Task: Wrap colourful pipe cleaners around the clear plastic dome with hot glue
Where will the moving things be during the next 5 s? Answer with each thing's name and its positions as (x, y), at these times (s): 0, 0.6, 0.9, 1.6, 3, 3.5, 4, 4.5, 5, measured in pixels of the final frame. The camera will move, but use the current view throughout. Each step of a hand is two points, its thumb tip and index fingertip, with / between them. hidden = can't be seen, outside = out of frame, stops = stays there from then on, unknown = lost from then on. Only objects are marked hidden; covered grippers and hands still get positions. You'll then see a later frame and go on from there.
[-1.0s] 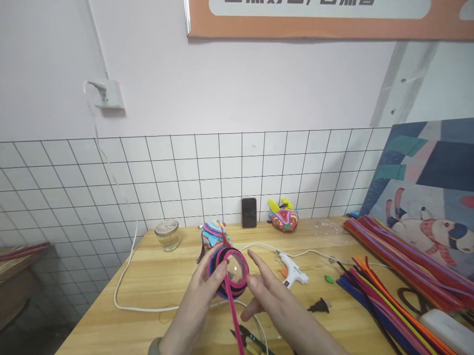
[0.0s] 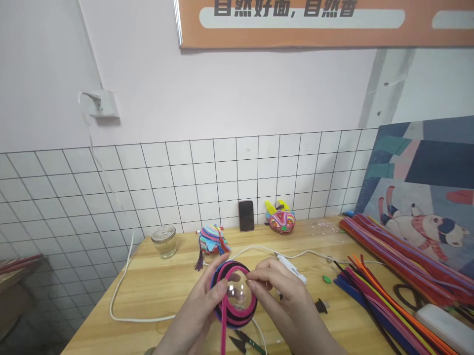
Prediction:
clear plastic dome wrapped in pink, blue and black pipe cleaners: (234, 293) (222, 273) (228, 278) (231, 281) (227, 279) (224, 277) (227, 281) (248, 285) (242, 282)
left hand: (226, 274)/(230, 255) (212, 258)/(219, 251) (221, 262)/(227, 253) (233, 281)/(221, 249) (212, 271)/(223, 249) (219, 273)/(217, 248) (241, 296)/(215, 247) (255, 331)/(226, 254) (232, 292)/(241, 286)
right hand: (252, 280)/(242, 281) (241, 311)/(245, 308) (232, 323)/(228, 315) (244, 296)/(245, 310) (250, 294)/(242, 297) (248, 301)/(238, 294) (249, 299)/(252, 250) (250, 289)/(246, 250) (248, 283)/(248, 249)

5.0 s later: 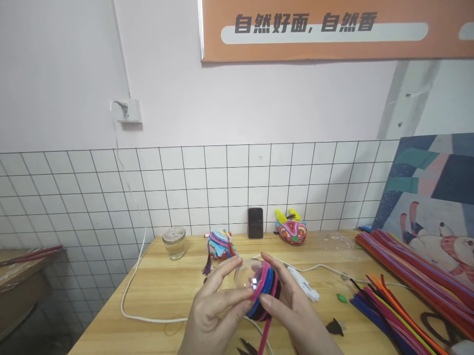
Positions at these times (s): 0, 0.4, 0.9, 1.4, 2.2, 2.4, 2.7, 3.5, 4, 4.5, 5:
clear plastic dome wrapped in pink, blue and black pipe cleaners: (257, 289) (268, 271) (260, 276) (276, 261) (259, 277) (259, 277) (268, 272) (267, 274) (261, 274) (249, 282) (242, 290)
left hand: (247, 298)/(256, 292) (233, 278)/(235, 299) (257, 301)/(257, 298) (213, 264)/(211, 274) (241, 284)/(242, 299) (236, 286)/(243, 298) (216, 271)/(221, 284) (217, 272)/(223, 279) (201, 269)/(205, 282) (229, 272)/(217, 249) (240, 287)/(224, 249)
right hand: (264, 291)/(262, 257) (282, 257)/(268, 258) (275, 262)/(259, 263) (290, 249)/(279, 254) (272, 262)/(248, 263) (269, 264)/(245, 267) (276, 261)/(253, 265) (275, 262)/(254, 268) (272, 260)/(255, 264) (256, 280)/(255, 261) (238, 315)/(257, 262)

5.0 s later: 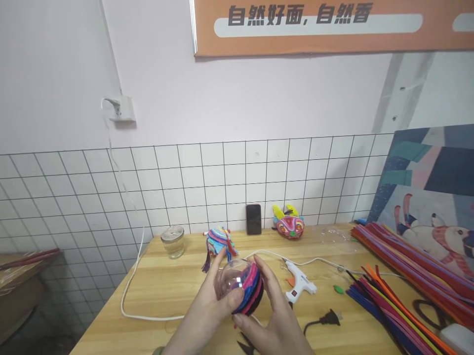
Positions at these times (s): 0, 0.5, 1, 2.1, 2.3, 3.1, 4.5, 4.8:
clear plastic dome wrapped in pink, blue and black pipe cleaners: (240, 286) (243, 285) (251, 282) (244, 280) (240, 278) (245, 282) (183, 257) (185, 257)
left hand: (238, 283)/(222, 246) (232, 281)/(235, 253) (222, 261)/(232, 256) (249, 295)/(240, 251) (250, 305)/(229, 247) (246, 284)/(223, 243) (189, 254)/(171, 229) (194, 259)/(171, 229)
right hand: (236, 311)/(255, 259) (245, 308)/(254, 257) (249, 296)/(262, 256) (248, 302)/(256, 258) (247, 316)/(260, 251) (253, 287)/(258, 249) (260, 306)/(255, 276) outside/(258, 354)

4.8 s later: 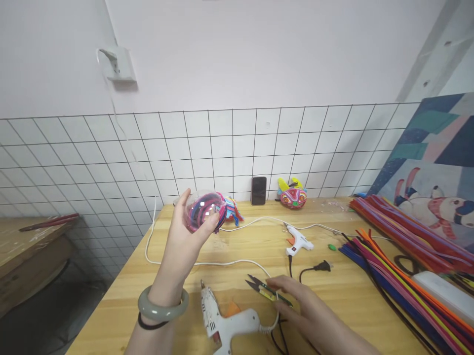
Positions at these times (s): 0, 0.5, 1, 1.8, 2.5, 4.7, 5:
clear plastic dome wrapped in pink, blue and black pipe cleaners: (205, 212) (201, 211) (203, 212) (202, 211) (204, 212) (238, 276) (242, 284)
large white hot glue gun: (224, 319) (224, 319) (222, 322) (272, 247) (270, 245) (264, 253) (264, 253)
left hand: (215, 212)/(189, 189) (213, 211)/(185, 190) (215, 213)/(187, 189) (214, 210)/(186, 190) (217, 211)/(189, 191) (239, 291)/(230, 260) (242, 306)/(229, 263)
right hand: (275, 302)/(264, 286) (243, 342)/(230, 311) (234, 354)/(227, 318) (272, 249)/(272, 262) (273, 254)/(270, 253) (245, 294)/(242, 257) (255, 300)/(240, 265)

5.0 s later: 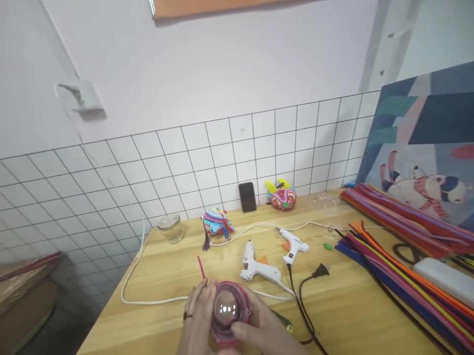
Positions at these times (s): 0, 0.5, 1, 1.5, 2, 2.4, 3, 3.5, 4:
clear plastic dome wrapped in pink, blue and black pipe cleaners: (228, 312) (227, 308) (226, 315) (221, 316) (219, 314) (225, 310) (228, 300) (228, 299) (224, 306)
left hand: (234, 337)/(214, 287) (203, 305)/(206, 295) (210, 316)/(203, 280) (224, 326)/(216, 289) (213, 305)/(219, 288) (211, 297)/(226, 295) (214, 305)/(218, 280) (212, 307)/(213, 281) (210, 303)/(218, 285)
right hand: (237, 334)/(223, 289) (240, 305)/(226, 293) (239, 304)/(226, 297) (240, 298)/(221, 300) (230, 326)/(225, 293) (235, 302)/(226, 300) (243, 286)/(228, 305) (241, 289)/(230, 296) (236, 304)/(229, 290)

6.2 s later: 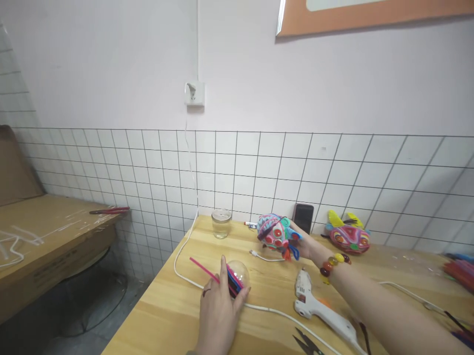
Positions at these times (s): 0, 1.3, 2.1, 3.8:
light blue multicoloured pipe cleaner ornament with tassels: (276, 233) (284, 315) (285, 317) (275, 309)
left hand: (241, 285)/(223, 261) outside/(260, 281) (289, 349)/(271, 297) (245, 286)/(280, 286)
right hand: (276, 223)/(274, 221) (298, 349)/(287, 287) (299, 348)/(286, 284) (319, 345)/(295, 306)

